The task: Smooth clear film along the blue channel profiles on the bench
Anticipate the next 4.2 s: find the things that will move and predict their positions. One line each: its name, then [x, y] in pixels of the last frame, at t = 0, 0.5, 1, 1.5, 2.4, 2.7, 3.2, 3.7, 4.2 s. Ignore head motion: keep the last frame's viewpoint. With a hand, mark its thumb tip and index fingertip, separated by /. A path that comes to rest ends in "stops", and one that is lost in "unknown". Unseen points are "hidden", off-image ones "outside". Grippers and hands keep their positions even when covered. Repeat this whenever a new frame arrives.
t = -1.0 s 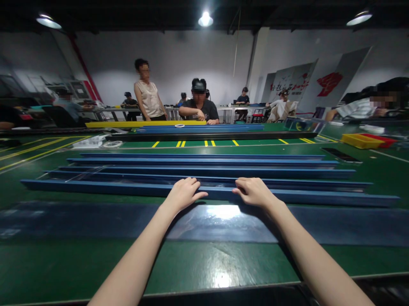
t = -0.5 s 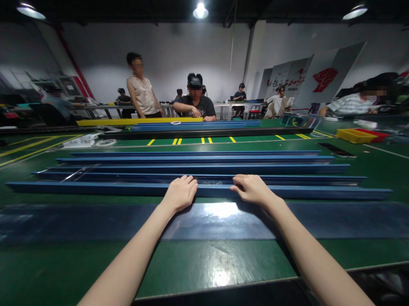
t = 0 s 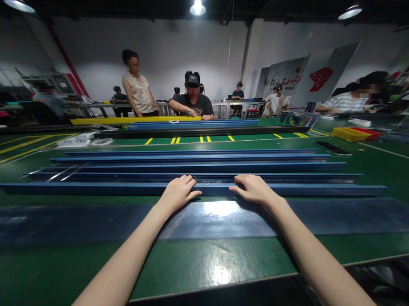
long blue channel profile lined with clear film: [198, 184] [200, 184] [202, 185] [204, 185] [204, 185] [203, 184] [215, 184] stops
right hand: [230, 187]/[237, 188] [230, 189]/[237, 190] [230, 188]/[237, 191] [230, 189]/[237, 191] [226, 190]/[231, 190] [228, 189]/[233, 191] [243, 186]/[247, 190] [233, 186]/[240, 187] [220, 190]/[223, 184]

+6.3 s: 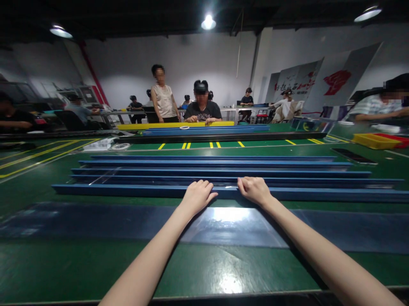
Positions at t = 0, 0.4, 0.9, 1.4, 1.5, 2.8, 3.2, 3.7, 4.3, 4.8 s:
left hand: [217, 194]/[210, 191] [227, 195]/[222, 190] [221, 196]/[215, 188] [221, 196]/[214, 191] [220, 195]/[214, 191] [219, 195]/[214, 193] stops
right hand: [238, 179]/[241, 187] [250, 179]/[252, 187] [251, 177]/[254, 186] [250, 178]/[254, 187] [249, 179]/[253, 188] [247, 182]/[251, 189] stops

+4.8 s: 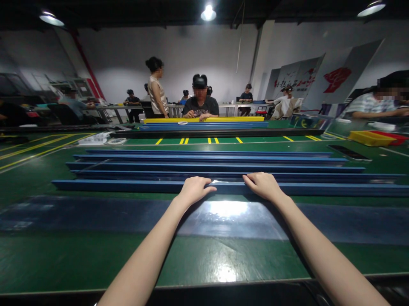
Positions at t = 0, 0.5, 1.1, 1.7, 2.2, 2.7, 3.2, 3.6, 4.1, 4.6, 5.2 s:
long blue channel profile lined with clear film: [233, 183] [233, 183] [233, 183] [232, 183] [234, 183] [239, 183] [247, 184] [246, 184] [246, 184] [251, 184] [259, 184]
right hand: [244, 177]/[248, 184] [242, 176]/[249, 185] [241, 178]/[248, 187] [233, 187]/[235, 186] [233, 187]/[239, 188] [240, 187]/[245, 189] [251, 187]/[258, 189] [236, 189]/[243, 187] [228, 188]/[235, 186] [235, 187]/[241, 187] [245, 187]/[252, 188]

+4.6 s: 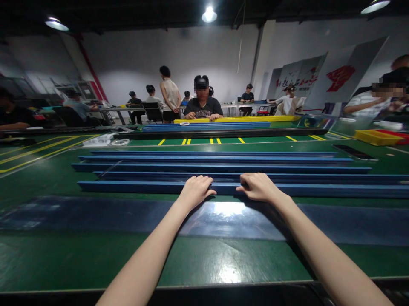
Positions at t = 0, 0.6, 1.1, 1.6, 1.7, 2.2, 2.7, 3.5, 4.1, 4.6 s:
right hand: [238, 188]/[244, 187] [248, 188]/[255, 188] [246, 187]/[254, 188] [243, 188]/[251, 187] [243, 188]/[251, 188] [243, 187]/[250, 188] [243, 187]/[251, 188] [243, 187]/[251, 188] [242, 188]/[249, 188] [241, 190]/[246, 187]

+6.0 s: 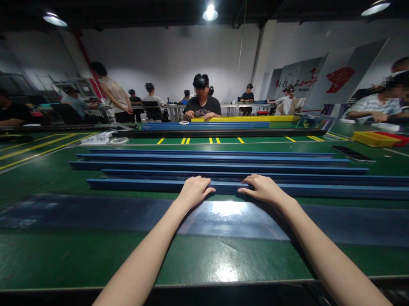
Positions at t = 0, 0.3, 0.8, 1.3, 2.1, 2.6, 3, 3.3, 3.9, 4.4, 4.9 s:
long blue channel profile lined with clear film: [260, 184] [260, 184] [260, 185] [260, 185] [260, 184] [268, 185] [267, 186] [267, 186] [274, 186] stops
right hand: [239, 189]/[243, 187] [239, 190]/[243, 186] [239, 190]/[243, 187] [239, 190]/[243, 186] [236, 186]/[242, 188] [250, 186]/[257, 189] [240, 186]/[248, 190] [234, 188]/[240, 188] [242, 186]/[251, 189] stops

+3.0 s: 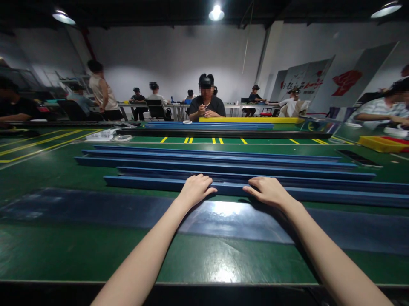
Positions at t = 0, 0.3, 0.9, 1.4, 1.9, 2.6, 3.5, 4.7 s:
right hand: [243, 187]/[251, 191] [237, 189]/[243, 189] [245, 188]/[254, 191] [247, 188]/[253, 191] [247, 188]/[252, 191] [247, 188]/[253, 191] [245, 188]/[251, 190] [235, 188]/[239, 188]

